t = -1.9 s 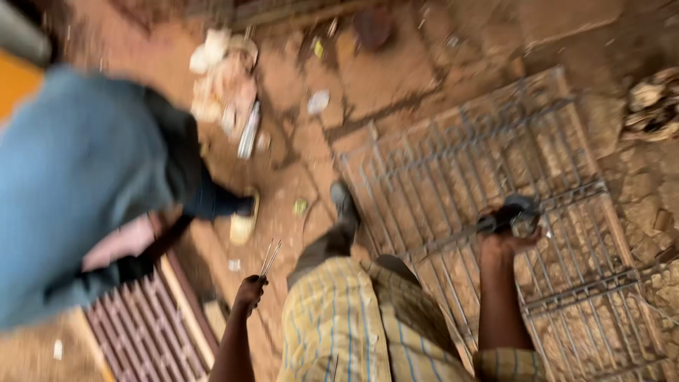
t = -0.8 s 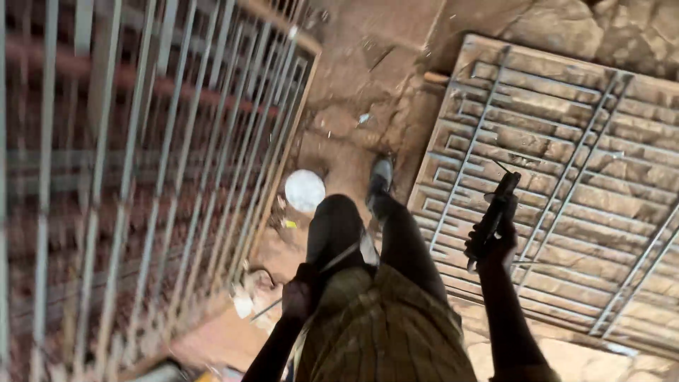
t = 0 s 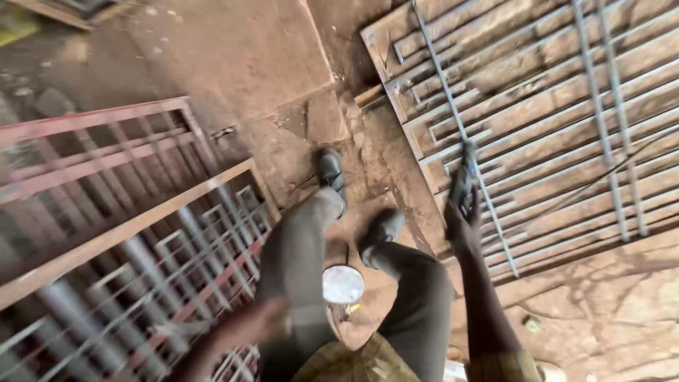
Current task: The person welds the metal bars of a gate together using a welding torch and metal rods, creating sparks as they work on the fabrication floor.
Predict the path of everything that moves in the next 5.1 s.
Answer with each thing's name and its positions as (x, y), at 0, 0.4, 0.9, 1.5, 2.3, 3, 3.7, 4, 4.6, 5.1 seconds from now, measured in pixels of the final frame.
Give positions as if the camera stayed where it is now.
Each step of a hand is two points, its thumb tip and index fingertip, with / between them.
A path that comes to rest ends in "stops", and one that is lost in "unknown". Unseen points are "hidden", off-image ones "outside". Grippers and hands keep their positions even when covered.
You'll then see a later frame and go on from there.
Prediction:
black and blue welding electrode holder: (464, 180) (431, 91) (452, 100) (408, 110) (467, 115) (473, 105) (473, 119) (481, 111) (427, 131) (422, 140)
bunch of welding rods: (249, 324) (216, 132) hidden hidden outside outside outside outside outside outside
left hand: (280, 313)/(278, 308) (235, 151)/(228, 160) (228, 148)/(222, 159) (255, 99)/(251, 113) outside outside outside outside outside outside
right hand: (451, 211)/(472, 192) (407, 115)/(442, 96) (424, 119)/(460, 107) (383, 131)/(419, 117) (440, 127)/(468, 118) (445, 119)/(481, 116) (479, 123)/(462, 124) (474, 125)/(466, 116) (407, 144)/(431, 149) (404, 157)/(423, 158)

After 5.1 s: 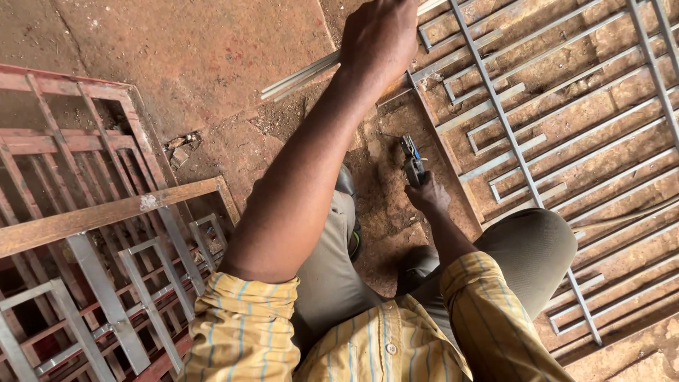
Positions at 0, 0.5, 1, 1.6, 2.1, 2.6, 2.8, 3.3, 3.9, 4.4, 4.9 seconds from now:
black and blue welding electrode holder: (413, 163) (453, 123) (451, 109) (434, 110) (428, 113) (429, 115) (430, 116) (443, 114) (426, 114) (430, 118) (422, 116)
left hand: (393, 16)/outside (397, 21)/(407, 0) (383, 31)/(385, 35) (390, 35)/(391, 35) (389, 32)/(391, 36) (390, 33)/(392, 34) (390, 35)/(391, 36) (390, 34)/(391, 34) (392, 33)/(393, 37) (402, 28)/(401, 27) (393, 29)/(395, 40)
right hand: (406, 189)/(423, 177) (449, 141)/(452, 134) (432, 137)/(463, 105) (440, 138)/(446, 107) (454, 146)/(437, 116) (457, 146)/(439, 115) (445, 146)/(442, 117) (447, 134)/(449, 113) (449, 141)/(431, 111) (433, 139)/(435, 114) (438, 147)/(429, 119)

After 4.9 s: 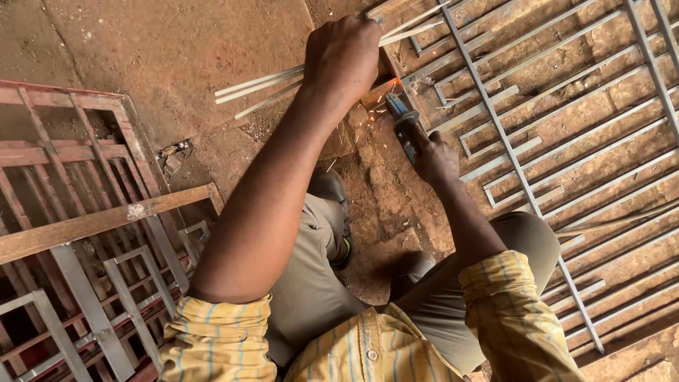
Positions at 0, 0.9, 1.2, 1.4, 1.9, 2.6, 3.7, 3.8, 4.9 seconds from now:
black and blue welding electrode holder: (405, 122) (409, 126) (407, 124) (409, 125) (410, 120) (408, 117) (411, 114) (410, 113) (376, 131)
left hand: (362, 40)/(364, 50) (362, 41)/(363, 48) (361, 48)/(363, 51) (361, 45)/(363, 52) (359, 46)/(361, 50) (359, 50)/(362, 45) (357, 52)/(359, 49) stops
right hand: (422, 154)/(413, 126) (417, 147)/(413, 123) (416, 148)/(420, 130) (418, 146)/(418, 123) (426, 153)/(419, 121) (429, 151)/(417, 119) (430, 148)/(420, 119) (429, 146)/(421, 118) (368, 157)/(368, 152)

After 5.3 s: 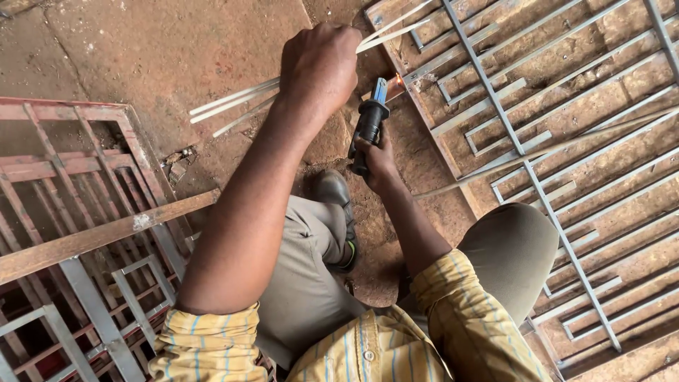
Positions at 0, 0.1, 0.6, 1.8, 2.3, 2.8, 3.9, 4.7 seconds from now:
black and blue welding electrode holder: (370, 121) (371, 120) (382, 115) (383, 114) (383, 116) (384, 115) (445, 132) (539, 183)
bunch of welding rods: (312, 70) (310, 71) (315, 69) (320, 68) (320, 68) (323, 65) (338, 66) (380, 27)
left hand: (344, 57)/(345, 54) (344, 56)/(345, 54) (349, 58)/(349, 52) (353, 56)/(354, 52) (356, 50)/(355, 50) (357, 54)/(354, 51) (365, 50)/(361, 54) (385, 35)/(380, 21)
right hand: (356, 140)/(379, 119) (357, 138)/(382, 120) (369, 128)/(392, 113) (368, 126)/(390, 113) (369, 128)/(396, 116) (371, 127)/(398, 116) (428, 145)/(435, 140) (578, 216)/(527, 182)

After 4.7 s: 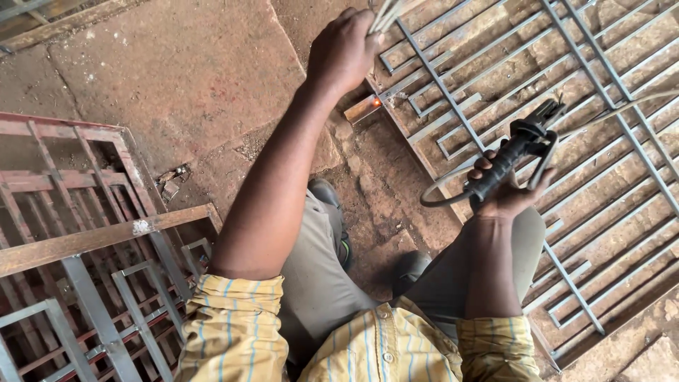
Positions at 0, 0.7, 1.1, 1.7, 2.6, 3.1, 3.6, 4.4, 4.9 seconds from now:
black and blue welding electrode holder: (518, 149) (473, 153) (449, 149) (438, 151) (437, 151) (437, 147) (466, 104) (421, 108) (425, 98)
bunch of welding rods: (369, 32) (316, 30) (339, 34) (366, 69) (346, 62) (339, 35) (324, 26) (299, 11) outside
single welding rod: hidden (385, 39) (386, 38) hidden hidden (400, 71) (480, 26) outside outside
left hand: (374, 38)/(369, 27) outside/(347, 4) (367, 11)/(371, 23) (399, 44)/(401, 34) (370, 65)/(371, 73) (374, 29)/(379, 32) unknown
right hand: (555, 171)/(508, 150) (479, 161)/(462, 148) (453, 173)/(434, 157) (443, 174)/(423, 160) (430, 177)/(430, 162) (435, 160)/(435, 147) (462, 100)/(463, 95) (416, 92)/(416, 99) (436, 89)/(414, 92)

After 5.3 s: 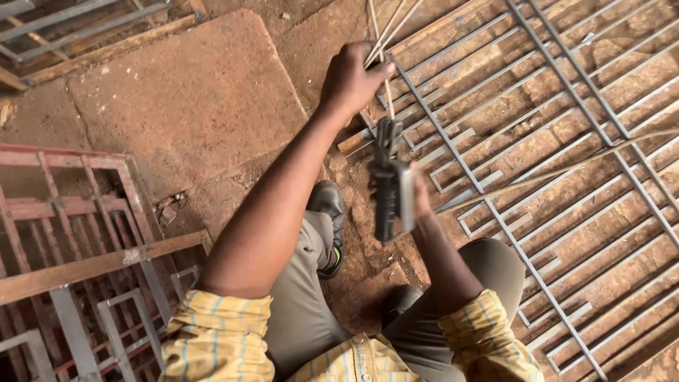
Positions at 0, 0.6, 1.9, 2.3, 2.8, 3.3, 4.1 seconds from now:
black and blue welding electrode holder: (387, 176) (373, 170) (402, 164) (398, 164) (420, 157) (415, 181) (420, 145)
bunch of welding rods: (363, 69) (363, 68) (369, 84) (366, 85) (334, 93) (345, 91) (329, 89)
single welding rod: (381, 58) (377, 54) (370, 55) (368, 56) (415, 96) (421, 115) (417, 83)
left hand: (394, 66)/(382, 62) (387, 66)/(379, 63) (394, 81)/(391, 80) (394, 81)/(389, 81) (383, 66)/(357, 59) (391, 73)/(361, 59) (372, 70)/(354, 74)
right hand: (414, 164)/(376, 167) (369, 194)/(384, 180) (392, 180)/(404, 173) (387, 181)/(392, 174) (433, 148)/(418, 154) (416, 164)/(415, 169) (400, 146)/(415, 148)

